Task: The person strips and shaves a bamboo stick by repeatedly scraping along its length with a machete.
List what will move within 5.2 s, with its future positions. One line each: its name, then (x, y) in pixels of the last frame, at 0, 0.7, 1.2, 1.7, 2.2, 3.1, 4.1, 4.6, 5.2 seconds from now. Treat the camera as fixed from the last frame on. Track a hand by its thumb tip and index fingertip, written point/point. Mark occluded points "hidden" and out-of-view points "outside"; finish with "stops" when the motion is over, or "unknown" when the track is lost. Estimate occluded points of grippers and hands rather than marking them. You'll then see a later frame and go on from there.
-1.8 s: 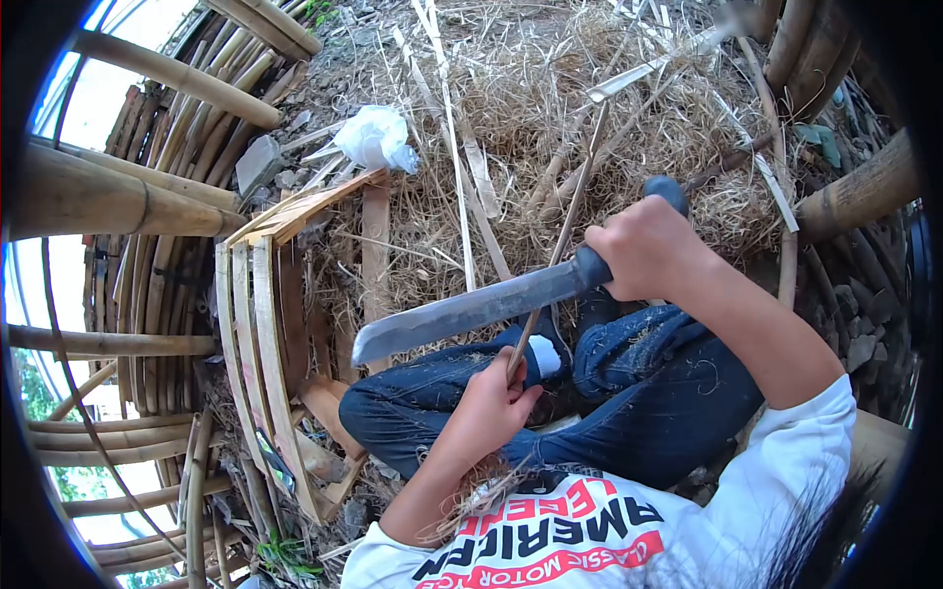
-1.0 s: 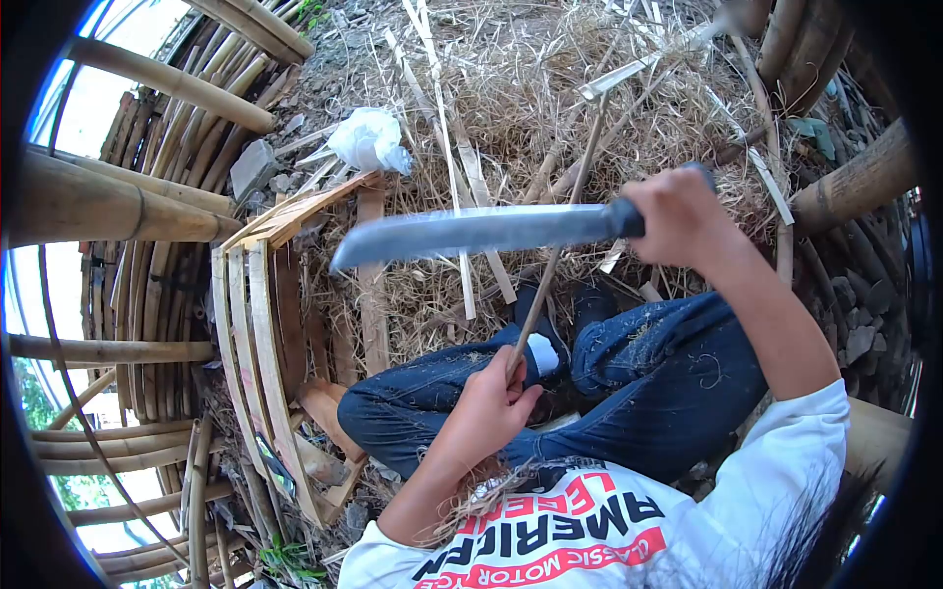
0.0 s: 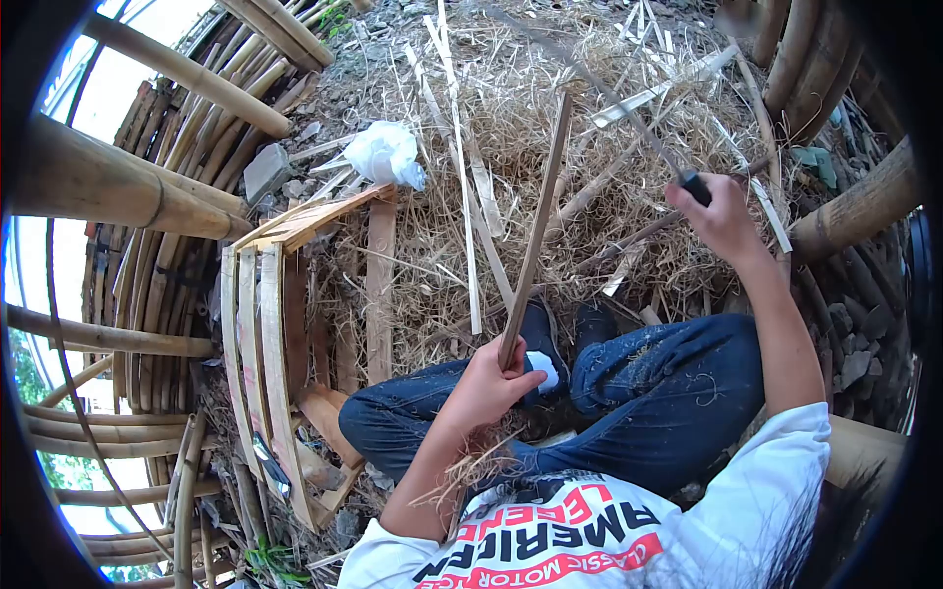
machete with dark handle: (622, 106) (545, 187) (515, 248) (526, 248) (523, 249) (516, 271) (537, 206) (526, 212) (502, 317)
flat bamboo stick: (539, 228) (563, 245) (559, 218) (565, 241) (569, 239) (560, 251) (564, 260) (563, 280) (562, 262)
left hand: (545, 375)/(517, 364) (562, 388)/(536, 368) (558, 378)/(540, 344) (561, 396)/(540, 370) (557, 403)/(538, 376) (542, 415)/(533, 390) (544, 424)/(537, 400) (535, 438)/(529, 410) (540, 428)/(529, 404)
right hand: (664, 194)/(685, 208) (621, 244)/(655, 224) (607, 267)/(645, 234) (610, 276)/(645, 246) (618, 263)/(655, 235) (608, 275)/(648, 236) (623, 245)/(670, 222) (611, 243)/(653, 215) (584, 308)/(629, 265)

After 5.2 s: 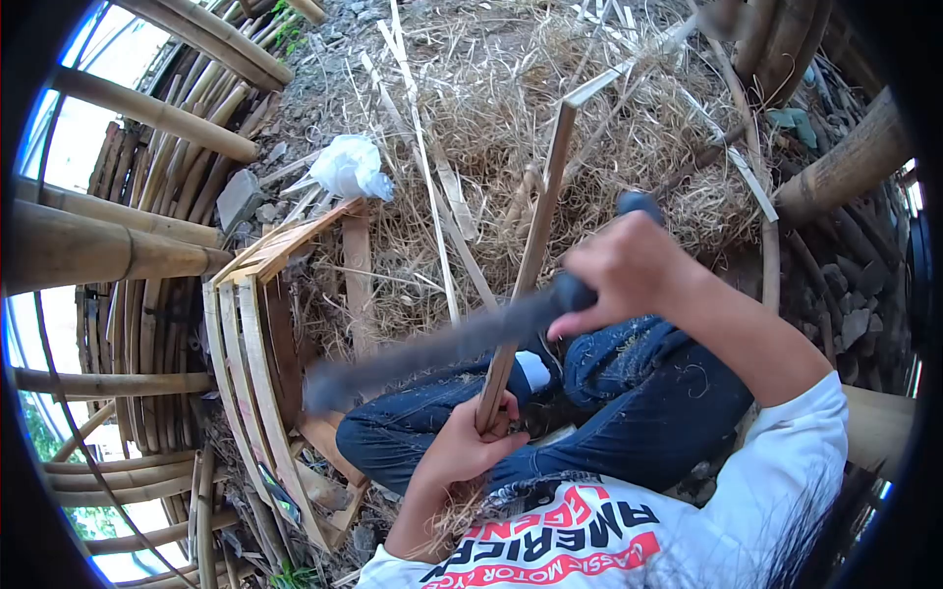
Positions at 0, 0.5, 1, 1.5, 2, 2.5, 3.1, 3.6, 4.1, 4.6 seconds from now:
machete with dark handle: (471, 334) (484, 306) (487, 288) (496, 256) (471, 333) (489, 231) (469, 271) (481, 177) (478, 181) (536, 135)
flat bamboo stick: (532, 265) (536, 267) (520, 284) (518, 284) (521, 248) (502, 250) (512, 258) (505, 277) (510, 293) (581, 282)
left hand: (527, 439)/(513, 415) (530, 440)/(514, 419) (514, 447)/(501, 427) (523, 445)/(504, 421) (532, 440)/(520, 401) (524, 422)/(510, 387) (526, 444)/(513, 409) (514, 458)/(500, 430) (510, 478)/(500, 447) (521, 487)/(515, 448)
right hand: (555, 315)/(601, 263) (563, 302)/(611, 248) (574, 276)/(614, 228) (583, 268)/(627, 228) (558, 330)/(597, 275) (579, 252)/(621, 219) (574, 274)/(619, 240) (584, 221)/(626, 203) (587, 235)/(631, 208) (618, 182)/(660, 191)

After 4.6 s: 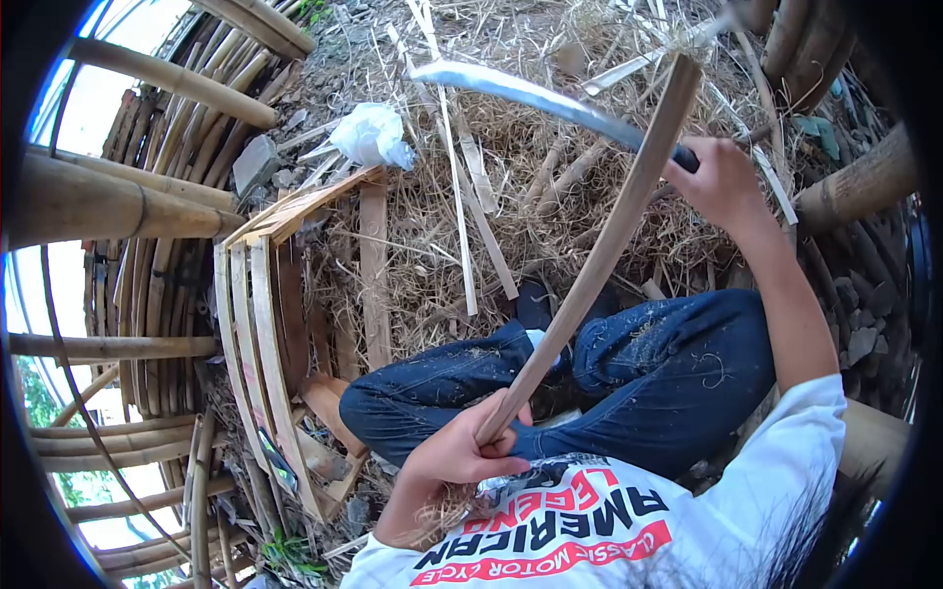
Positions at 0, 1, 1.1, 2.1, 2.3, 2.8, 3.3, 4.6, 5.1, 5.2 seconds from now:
machete with dark handle: (567, 107) (474, 298) (471, 297) (457, 270) (463, 250) (479, 170) (463, 257) (484, 194) (481, 162) (497, 136)
flat bamboo stick: (604, 258) (529, 209) (523, 215) (527, 223) (522, 224) (523, 233) (547, 234) (540, 258) (545, 272) (540, 270)
left hand: (528, 465)/(526, 424) (552, 381)/(521, 364) (546, 375)/(516, 363) (539, 422)/(515, 393) (539, 420)/(515, 390) (534, 419)/(508, 391) (545, 431)/(520, 399) (538, 459)/(514, 427) stops
right hand: (647, 161)/(687, 176) (559, 311)/(601, 260) (558, 303)/(602, 258) (571, 280)/(619, 239) (571, 279)/(621, 236) (589, 230)/(635, 202) (579, 273)/(626, 235) (600, 219)/(640, 196) (604, 204)/(644, 195) (606, 183)/(648, 177)

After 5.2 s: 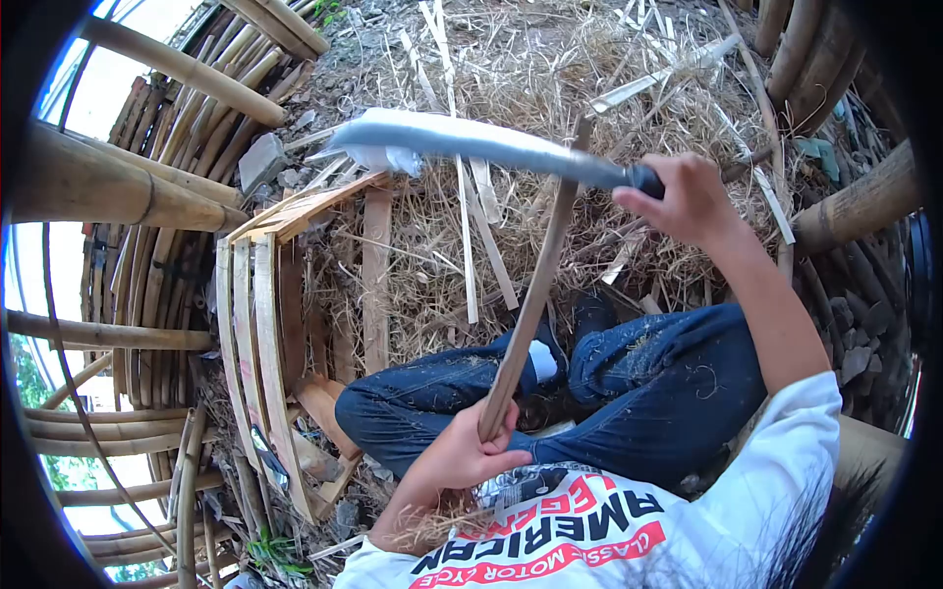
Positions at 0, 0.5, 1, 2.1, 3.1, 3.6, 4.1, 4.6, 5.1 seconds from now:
machete with dark handle: (508, 149) (535, 138) (632, 80) (481, 277) (476, 245) (467, 250) (472, 272) (482, 202) (478, 223)
flat bamboo stick: (544, 280) (555, 295) (543, 259) (523, 234) (533, 234) (532, 236) (497, 226) (518, 233) (524, 222)
left hand: (533, 458)/(512, 427) (538, 456)/(523, 426) (544, 418)/(521, 391) (541, 401)/(516, 369) (548, 408)/(522, 378) (538, 414)/(517, 381) (522, 410)/(498, 378) (541, 412)/(515, 381) (541, 408)/(517, 377)
right hand: (611, 198)/(651, 195) (634, 195)/(671, 198) (667, 141)/(678, 190) (569, 295)/(606, 257) (563, 265)/(603, 237) (569, 315)/(602, 253) (611, 268)/(612, 245) (621, 234)/(626, 211) (608, 251)/(615, 228)

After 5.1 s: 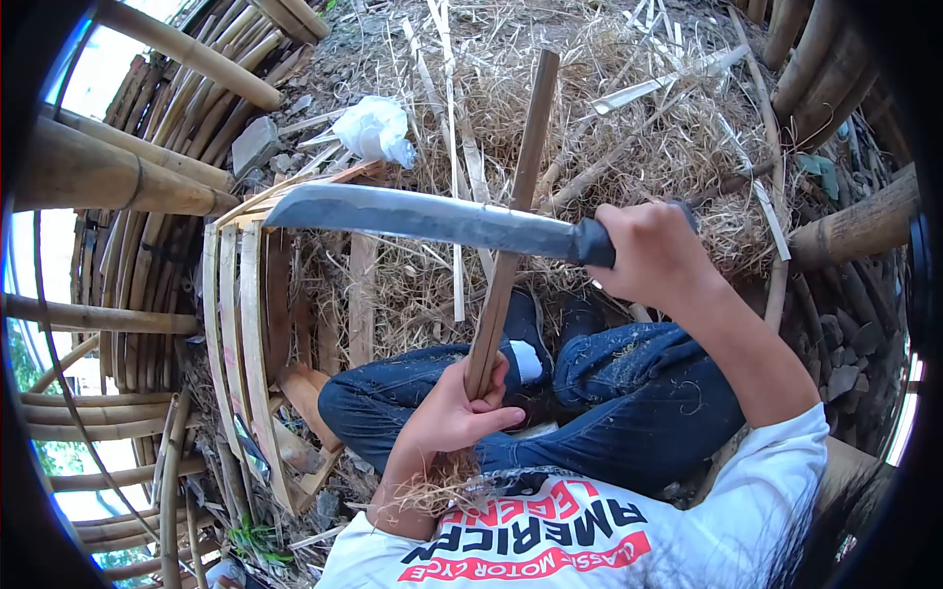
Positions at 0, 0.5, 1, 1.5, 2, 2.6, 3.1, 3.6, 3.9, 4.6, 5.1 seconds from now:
machete with dark handle: (469, 224) (473, 245) (472, 286) (474, 247) (491, 183) (477, 227) (513, 151) (534, 134) (572, 107) (472, 344) (471, 331)
flat bamboo stick: (517, 225) (530, 232) (535, 239) (537, 247) (536, 252) (545, 267) (547, 270) (542, 304) (556, 294) (544, 264) (530, 246)
left hand: (524, 417)/(501, 384) (533, 409)/(509, 378) (534, 415)/(511, 387) (530, 412)/(511, 387) (526, 408)/(507, 386) (520, 433)/(504, 411) (520, 435)/(503, 412) (522, 450)/(503, 430) (524, 459)/(506, 439) (538, 426)/(517, 396) (497, 452)/(506, 409)
right hand: (602, 261)/(611, 237) (608, 255)/(608, 235) (601, 280)/(597, 258) (604, 263)/(607, 245) (616, 233)/(619, 218) (610, 253)/(615, 241) (629, 225)/(635, 214) (640, 218)/(641, 209) (660, 198)/(663, 194) (590, 330)/(588, 305) (600, 311)/(596, 286)

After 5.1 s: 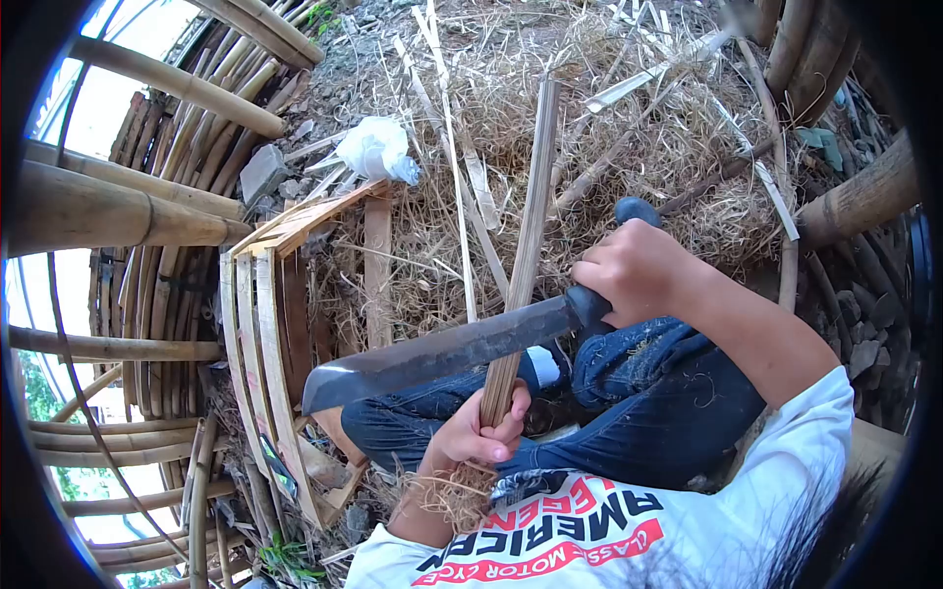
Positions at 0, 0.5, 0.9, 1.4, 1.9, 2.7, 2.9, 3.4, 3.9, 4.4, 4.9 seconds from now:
machete with dark handle: (479, 340) (476, 345) (476, 308) (487, 303) (491, 300) (476, 320) (481, 298) (582, 105) (480, 209) (580, 142) (467, 236)
flat bamboo stick: (528, 253) (526, 252) (514, 253) (513, 255) (520, 254) (530, 253) (548, 252) (448, 269) (454, 249) (492, 244) (537, 236)
left hand: (507, 456)/(516, 414) (492, 461)/(513, 418) stops
right hand: (604, 310)/(598, 286) (606, 298)/(602, 276) (611, 277)/(612, 255) (617, 268)/(617, 247) (624, 264)/(625, 243) (595, 287)/(596, 267) (608, 266)/(609, 247) (673, 181)/(680, 180) (607, 244)/(610, 230) (606, 216)/(614, 216) (616, 249)/(617, 230)

